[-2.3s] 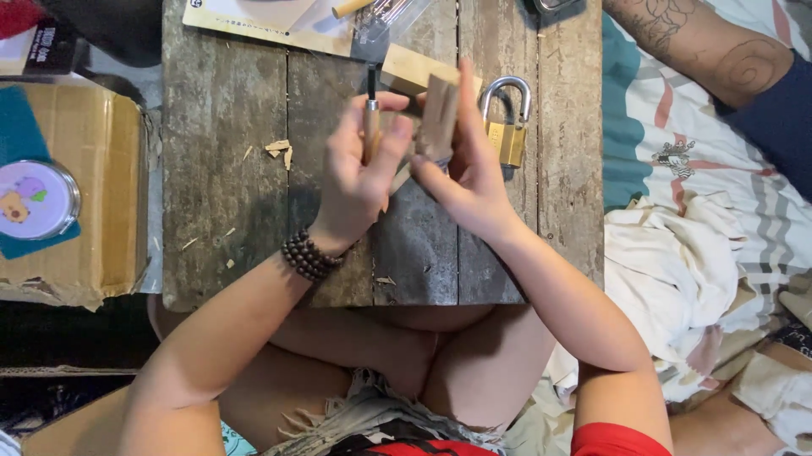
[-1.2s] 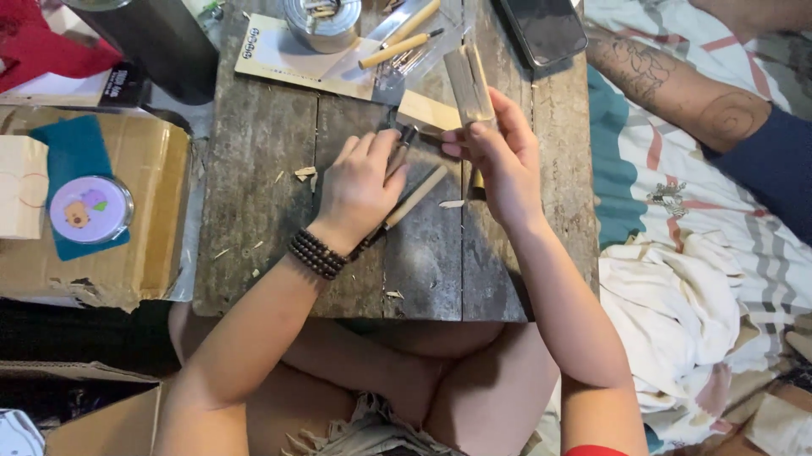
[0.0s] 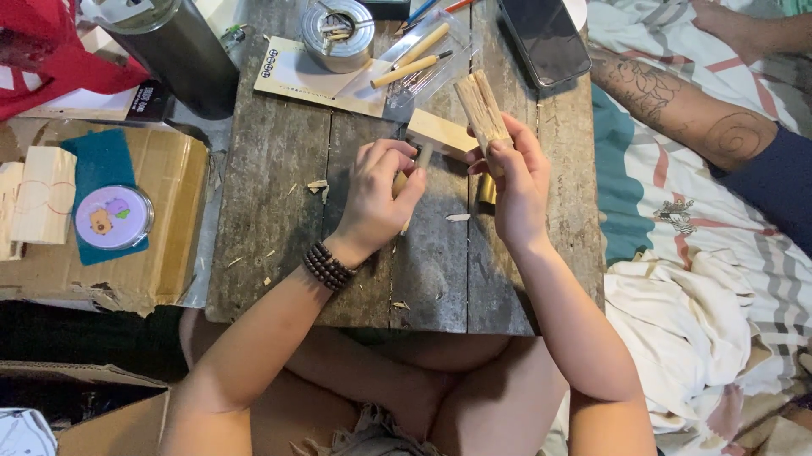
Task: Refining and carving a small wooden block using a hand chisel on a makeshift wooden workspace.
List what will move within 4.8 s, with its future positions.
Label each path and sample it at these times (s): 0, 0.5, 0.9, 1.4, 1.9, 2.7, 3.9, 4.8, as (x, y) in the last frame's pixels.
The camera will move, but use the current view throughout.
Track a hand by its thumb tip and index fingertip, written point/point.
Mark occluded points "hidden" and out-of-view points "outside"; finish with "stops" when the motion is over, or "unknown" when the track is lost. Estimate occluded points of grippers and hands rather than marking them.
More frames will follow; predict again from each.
partly carved wooden block: (485, 117) (475, 119) (476, 120) (462, 130) (454, 136) (481, 116) (448, 139) (443, 141)
wood-handled chisel with angled black blade: (414, 185) (409, 179) (402, 162) (408, 149) (393, 144) (417, 125) (369, 90) (355, 104)
left hand: (423, 171)/(410, 178) (419, 160)/(411, 173) (409, 150)/(410, 155) (409, 148)/(412, 157) (401, 148)/(416, 160) (390, 142)/(377, 135) (344, 115)/(337, 114) (336, 118)/(338, 106)
right hand: (496, 144)/(491, 112) (488, 147)/(484, 116) (489, 148)/(485, 116) (477, 155)/(472, 123) (471, 160)/(464, 131) (497, 143)/(489, 114) (464, 161)/(456, 133) (460, 163)/(453, 134)

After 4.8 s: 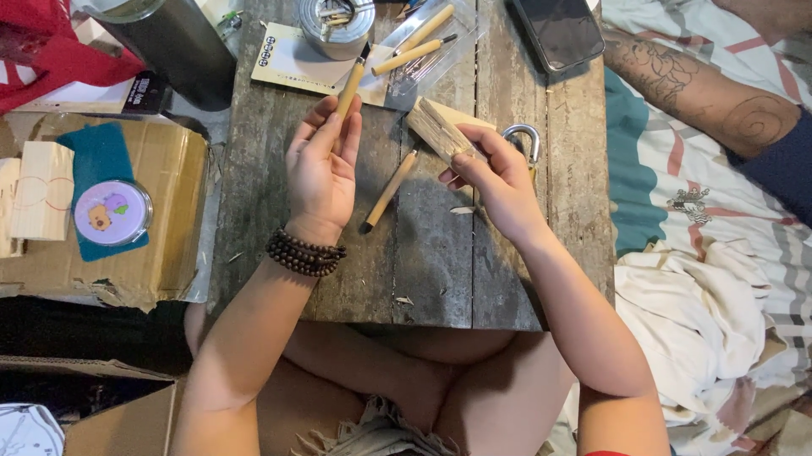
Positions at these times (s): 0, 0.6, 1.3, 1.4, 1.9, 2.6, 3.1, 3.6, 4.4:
partly carved wooden block: (444, 136) (459, 123) (487, 119) (492, 115) (518, 114) (523, 116) (515, 118) (505, 119) (495, 121)
wood-handled chisel with angled black blade: (346, 99) (360, 88) (406, 151) (406, 153) (401, 146) (375, 122) (382, 130) (387, 139) (395, 145)
left hand: (333, 114)/(334, 101) (338, 112)/(348, 97) (402, 166)/(414, 145) (403, 171)/(415, 151) (399, 158)/(402, 141) (376, 142)/(378, 126) (372, 127)/(398, 138) (383, 131)/(405, 149) (394, 137)/(408, 147)
right hand: (461, 159)/(454, 128) (470, 149)/(475, 109) (463, 158)/(492, 108) (466, 156)/(494, 107) (478, 147)/(521, 110) (478, 145)/(520, 110) (471, 151)/(509, 112) (470, 157)/(501, 114) (465, 160)/(491, 115)

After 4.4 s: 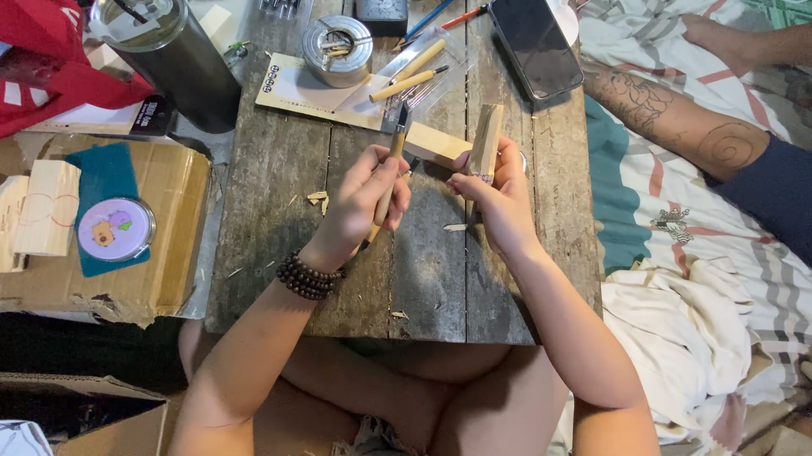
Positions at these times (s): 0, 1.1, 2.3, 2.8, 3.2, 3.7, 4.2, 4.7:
partly carved wooden block: (485, 143) (476, 147) (469, 151) (466, 151) (475, 144) (482, 158) (465, 175) (474, 177)
wood-handled chisel with angled black blade: (392, 165) (406, 169) (409, 168) (411, 167) (420, 168) (438, 148) (437, 157) (441, 166)
left hand: (391, 157)/(404, 167) (408, 172)/(416, 178) (406, 172)/(414, 178) (409, 174)/(417, 181) (414, 169)/(419, 186) (439, 157)/(439, 150) (438, 163)/(429, 168) (440, 170)/(429, 179)
right hand: (457, 178)/(481, 138) (452, 184)/(473, 139) (446, 189)/(464, 139) (446, 190)/(463, 141) (451, 178)/(470, 136) (496, 143)/(459, 141) (469, 158)/(457, 144) (455, 162)/(454, 154)

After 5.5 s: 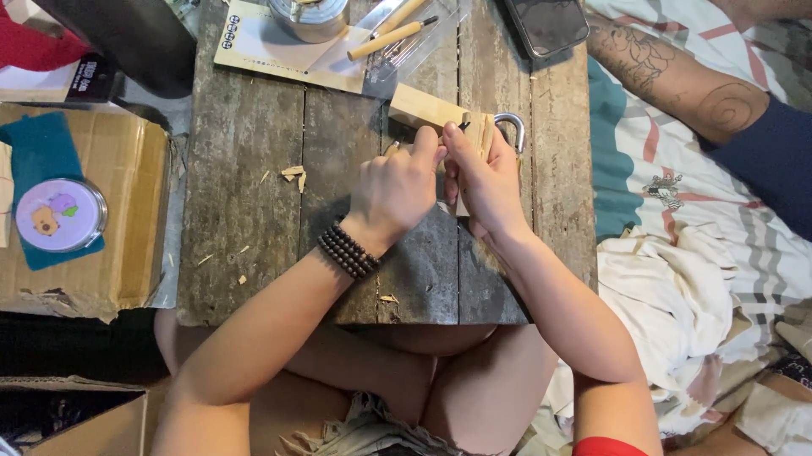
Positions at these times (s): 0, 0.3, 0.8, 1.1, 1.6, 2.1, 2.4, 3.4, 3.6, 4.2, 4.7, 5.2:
left hand: (443, 152)/(424, 156) (444, 153)/(427, 155) (431, 155)/(421, 166) (433, 160)/(422, 168) (430, 166)/(426, 173) (433, 167)/(439, 165) (434, 166)/(439, 161) (443, 159)/(446, 155) (440, 160)/(443, 163) (431, 163)/(430, 159) (440, 164)/(433, 160) (444, 160)/(439, 159)
right hand: (451, 122)/(457, 141) (454, 121)/(456, 144) (444, 142)/(453, 153) (441, 148)/(448, 148) (438, 151)/(448, 139) (446, 147)/(461, 137) (452, 137)/(463, 145) (454, 130)/(464, 149) (449, 138)/(463, 141) (449, 139)/(463, 144) (455, 132)/(464, 155) (455, 132)/(463, 149)

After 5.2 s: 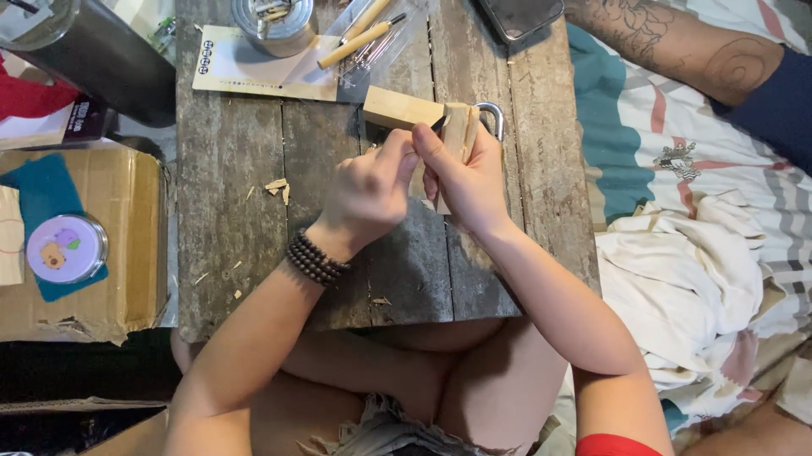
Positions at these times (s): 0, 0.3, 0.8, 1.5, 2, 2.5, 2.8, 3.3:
partly carved wooden block: (457, 143) (456, 139) (453, 142) (455, 140) (444, 137) (442, 140) (442, 138) (426, 127)
wood-handled chisel with angled black blade: (420, 139) (419, 145) (419, 140) (418, 135) (409, 138) (408, 140) (409, 137) (396, 123)
left hand: (418, 154)/(415, 153) (410, 160)/(405, 160) (412, 154)/(410, 151) (421, 152)/(414, 148) (398, 153)/(401, 156) (399, 158)/(400, 154) (406, 156)/(405, 150) (389, 150)/(390, 133)
right hand: (422, 125)/(435, 141) (414, 135)/(432, 137) (418, 126)/(437, 142) (423, 119)/(433, 140) (413, 139)/(419, 102) (415, 135)/(418, 124) (417, 124)/(421, 135) (399, 119)/(401, 121)

